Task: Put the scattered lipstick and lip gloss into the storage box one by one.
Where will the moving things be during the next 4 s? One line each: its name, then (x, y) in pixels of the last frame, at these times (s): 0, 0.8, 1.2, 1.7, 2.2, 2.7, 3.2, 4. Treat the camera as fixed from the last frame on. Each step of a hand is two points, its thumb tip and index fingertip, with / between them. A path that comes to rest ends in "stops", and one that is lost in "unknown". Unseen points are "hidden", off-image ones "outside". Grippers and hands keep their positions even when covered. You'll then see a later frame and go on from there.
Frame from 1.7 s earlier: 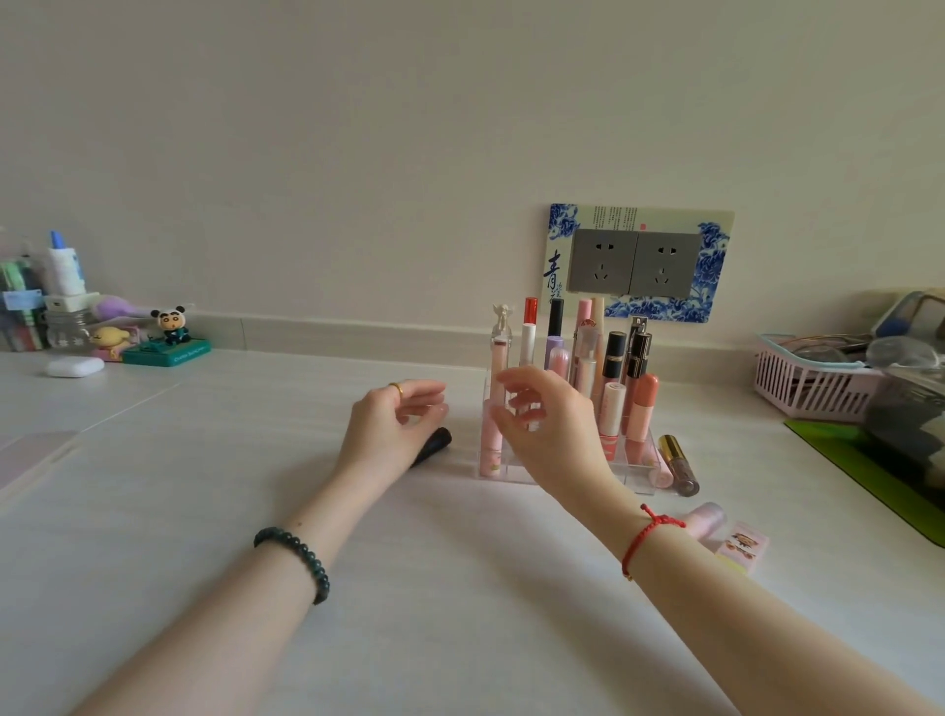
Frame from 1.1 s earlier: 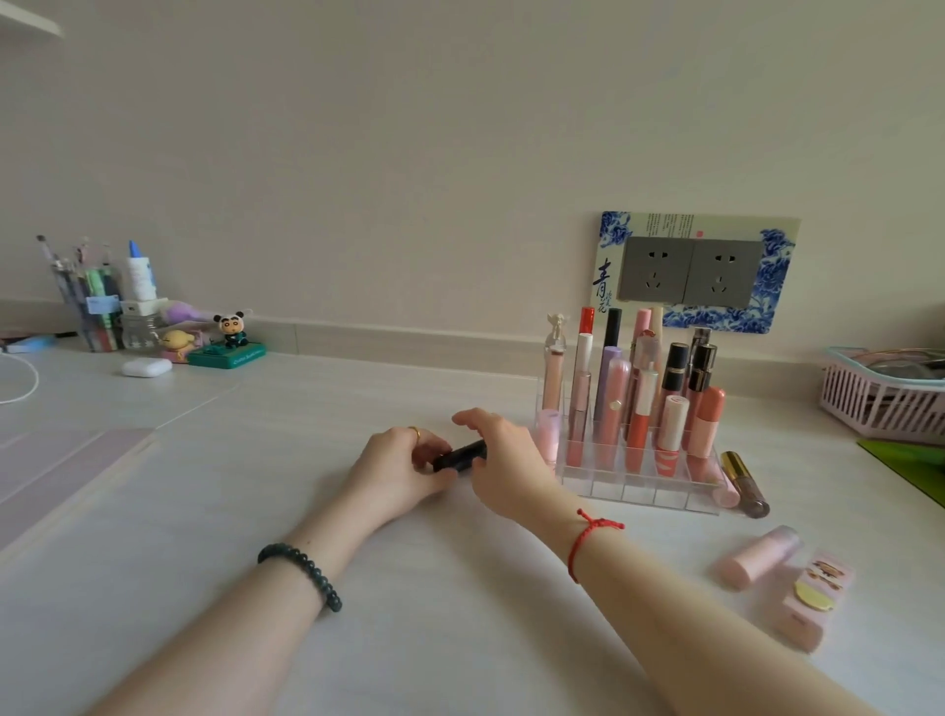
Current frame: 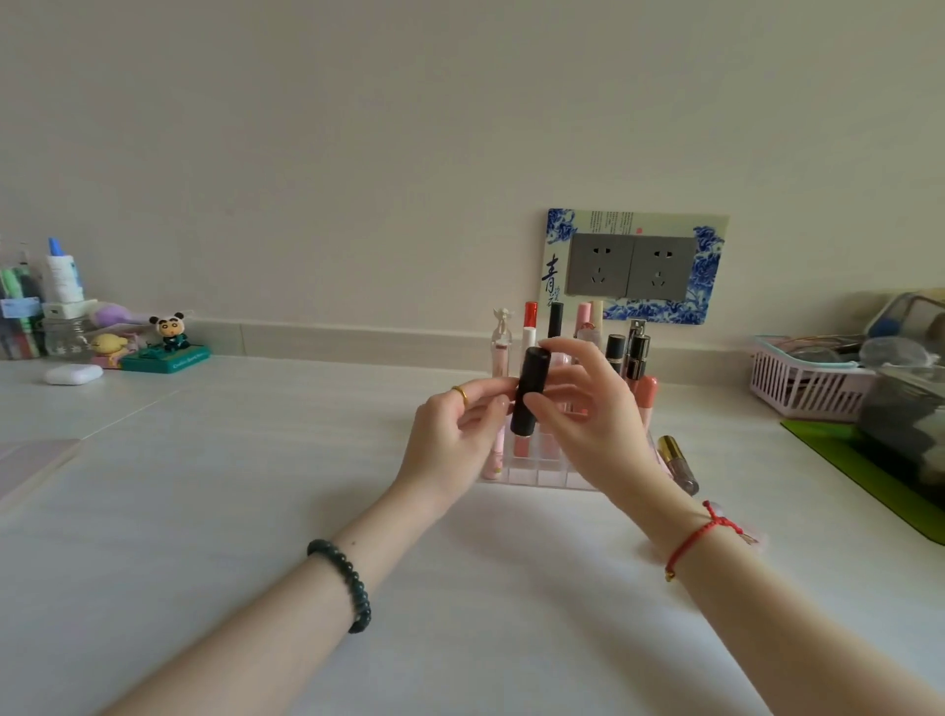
black lipstick tube: (529, 391) (530, 426) (530, 439) stops
pink lip gloss with lilac cap: (695, 526) (695, 526) (695, 526) (695, 526) (695, 526) (696, 529) (693, 523) (576, 402)
left hand: (500, 396)/(521, 381) (510, 434)/(522, 397) (509, 442)/(520, 406) (511, 438)/(520, 401) (651, 506)/(656, 437) (686, 555)/(682, 505) (685, 556)/(691, 523) (572, 438)/(565, 387)
right hand: (526, 397)/(533, 347) (527, 428)/(530, 385) (524, 429)/(530, 396) (538, 408)/(544, 376) (683, 415)/(678, 394) (707, 474)/(714, 512) (701, 470)/(703, 499) (567, 393)/(576, 357)

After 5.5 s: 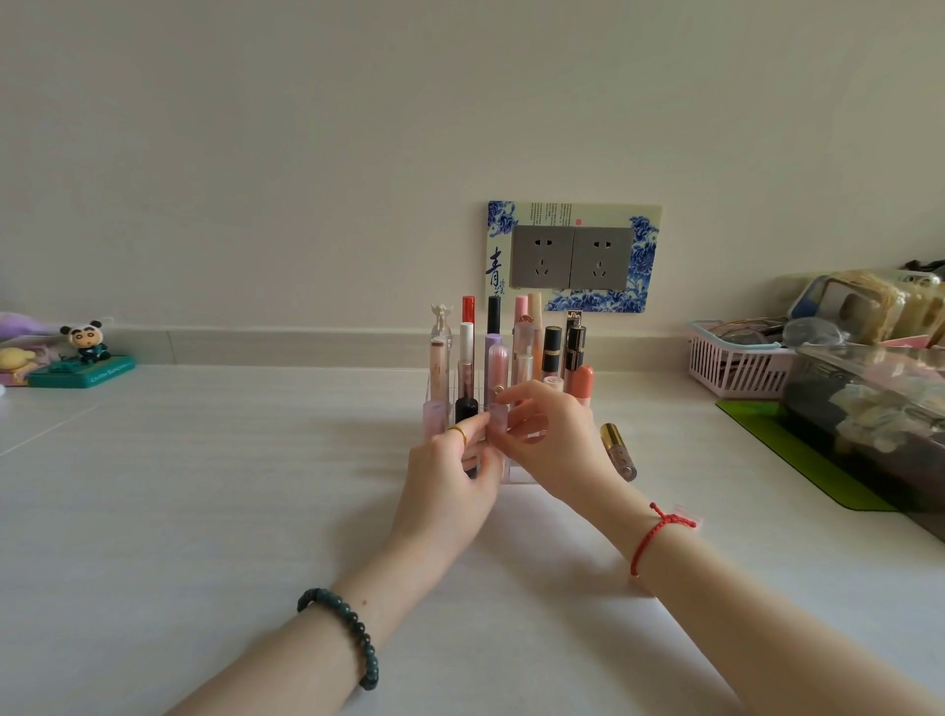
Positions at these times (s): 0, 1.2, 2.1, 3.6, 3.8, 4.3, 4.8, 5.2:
square pink lipstick with cartoon print: (650, 568) (676, 543) (633, 488) (527, 438) stops
brown lip gloss with gold cap: (619, 452) (619, 452) (619, 452) (619, 452) (619, 452) (619, 452) (619, 452) (618, 431)
left hand: (490, 442)/(499, 401) (675, 585)/(665, 515) (630, 533)/(627, 482) (532, 466)/(526, 415) (530, 466)/(528, 415) (522, 463)/(520, 416) (611, 505)/(625, 480) (611, 514)/(626, 504)
right hand: (489, 421)/(492, 399) (662, 487)/(659, 502) (618, 475)/(617, 442) (528, 425)/(522, 396) (528, 424)/(523, 396) (558, 402)/(553, 380) (638, 411)/(629, 397) (618, 419)/(604, 414)

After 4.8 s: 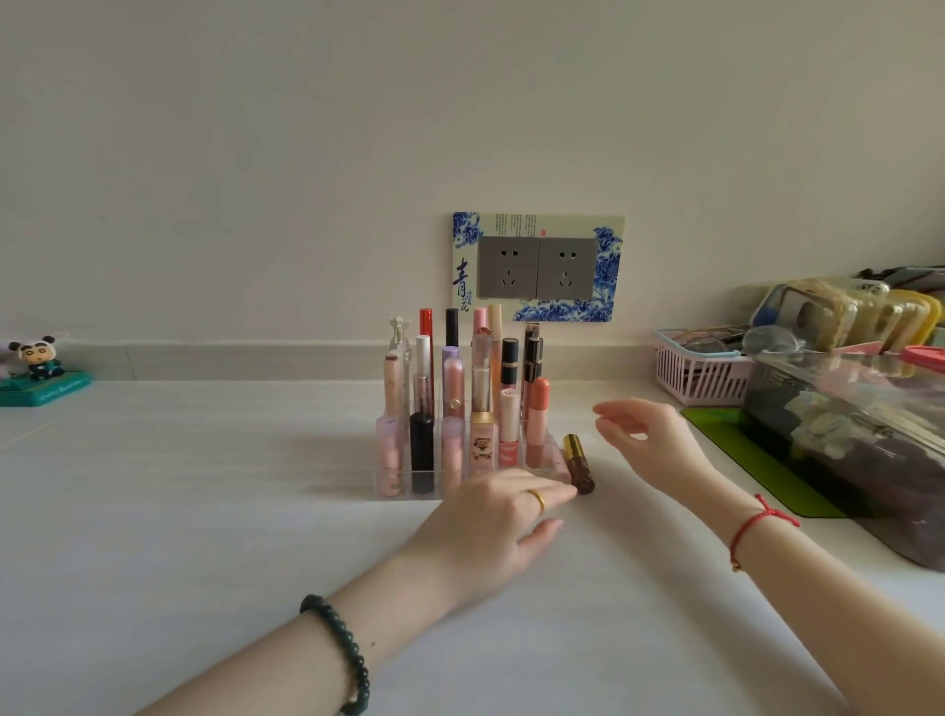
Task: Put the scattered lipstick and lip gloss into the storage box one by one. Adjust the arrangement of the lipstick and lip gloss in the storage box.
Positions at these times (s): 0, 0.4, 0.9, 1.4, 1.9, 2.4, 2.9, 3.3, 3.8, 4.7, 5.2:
brown lip gloss with gold cap: (577, 462) (581, 440) (599, 449) (582, 421) (510, 432) (512, 428) (512, 449) stops
left hand: (562, 520)/(579, 493) (571, 527)/(586, 516) (591, 513)/(601, 463) (595, 475)/(567, 418) (519, 476)/(514, 448) (514, 484)/(506, 457) (503, 485)/(500, 465) (504, 485)/(498, 465) (469, 456)/(469, 437) (424, 486)/(401, 435) (399, 481)/(390, 437)
right hand: (598, 422)/(591, 407) (581, 430)/(569, 424) (590, 421)/(579, 422) (568, 390)/(560, 376) (505, 412)/(500, 384) (514, 409)/(513, 379) (508, 431)/(506, 403) (515, 417)/(522, 390) (572, 441)/(569, 414) (551, 441)/(536, 433) (553, 442)/(556, 437)

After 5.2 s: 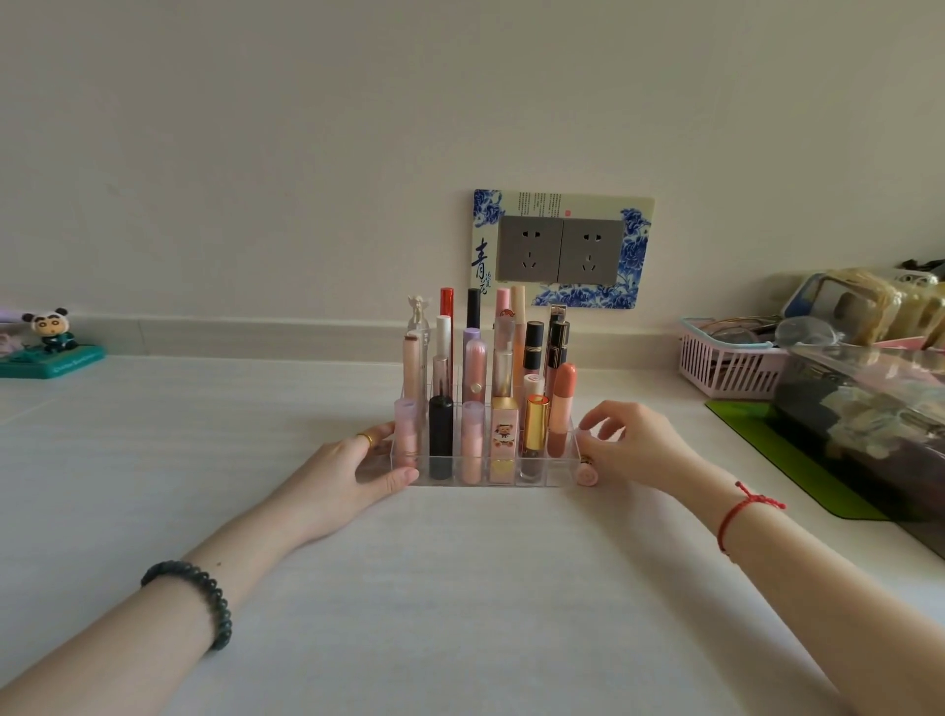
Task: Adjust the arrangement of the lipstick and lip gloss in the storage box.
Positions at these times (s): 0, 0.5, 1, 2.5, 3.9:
pale pink lip balm with small print: (586, 459) (602, 457) (599, 389) (561, 443) (564, 443)
right hand: (574, 431)/(577, 425) (576, 427)/(596, 443) (594, 375)/(600, 359) (553, 424)/(561, 411) (554, 370)/(563, 376)

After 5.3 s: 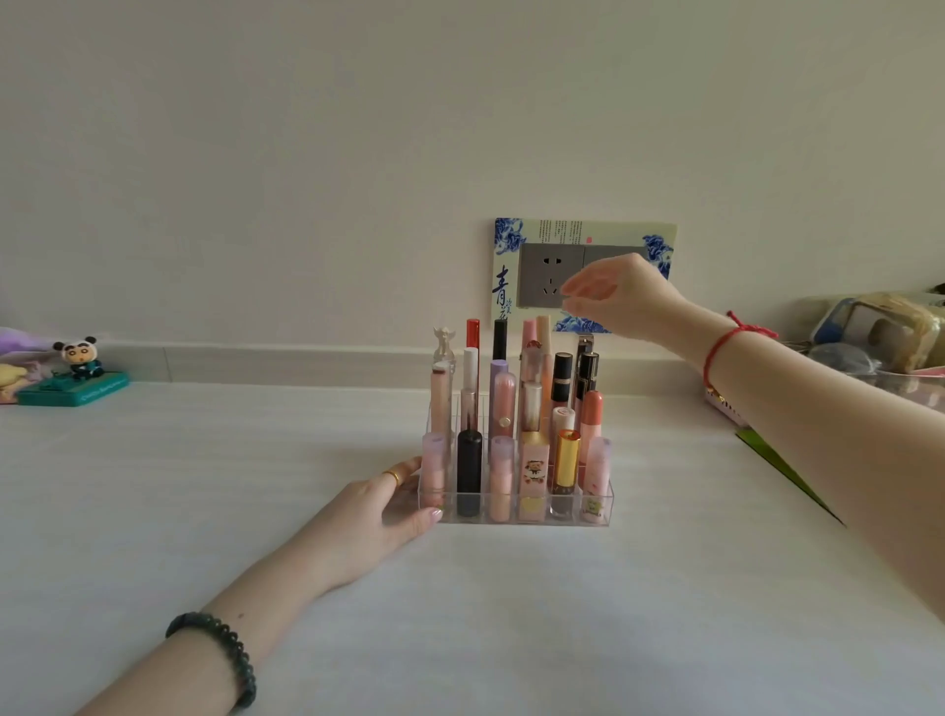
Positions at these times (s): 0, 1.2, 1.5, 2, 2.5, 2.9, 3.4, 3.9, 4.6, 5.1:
right hand: (564, 299)/(558, 291) (547, 326)/(533, 312) (550, 327)/(533, 311) (547, 318)/(532, 308) (564, 295)/(556, 283) (590, 395)/(598, 382) (571, 401)/(589, 412) (580, 403)/(590, 410) (581, 403)/(592, 398) (583, 461)/(598, 442)

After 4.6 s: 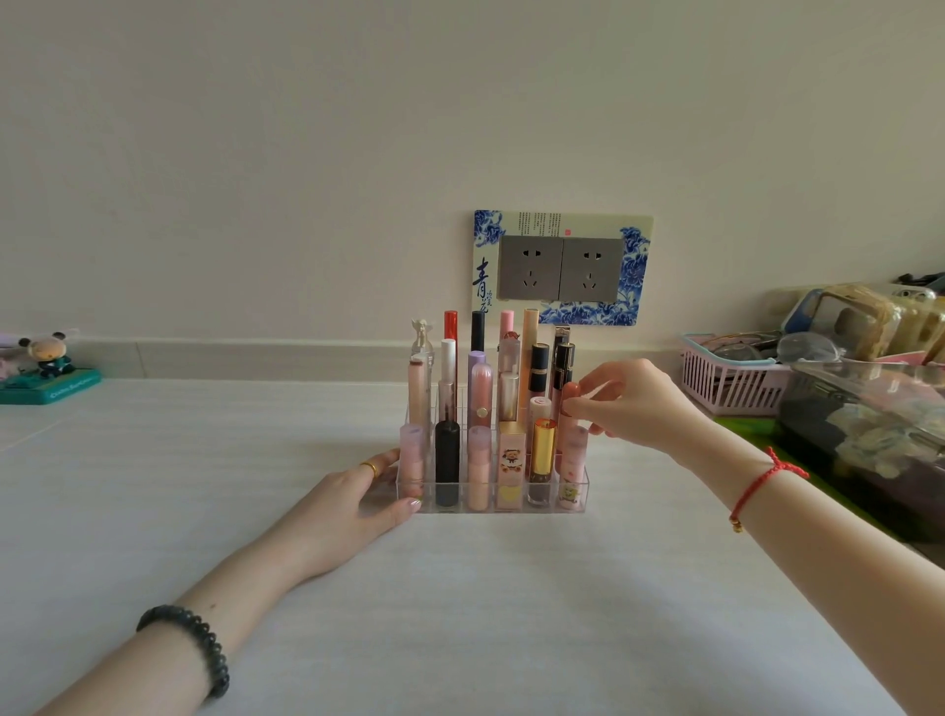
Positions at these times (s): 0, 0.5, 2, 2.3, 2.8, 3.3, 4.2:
left hand: (418, 493)/(410, 443) (417, 494)/(410, 443) (418, 450)/(410, 430) (416, 452)/(409, 430) (420, 459)/(399, 428) (424, 464)/(399, 427) (427, 467)/(401, 438)
right hand: (557, 394)/(569, 389) (559, 450)/(574, 432) (539, 376)/(537, 352) (498, 368)/(499, 359) (499, 377)/(505, 379) (502, 371)/(512, 378) (442, 355)/(443, 350)

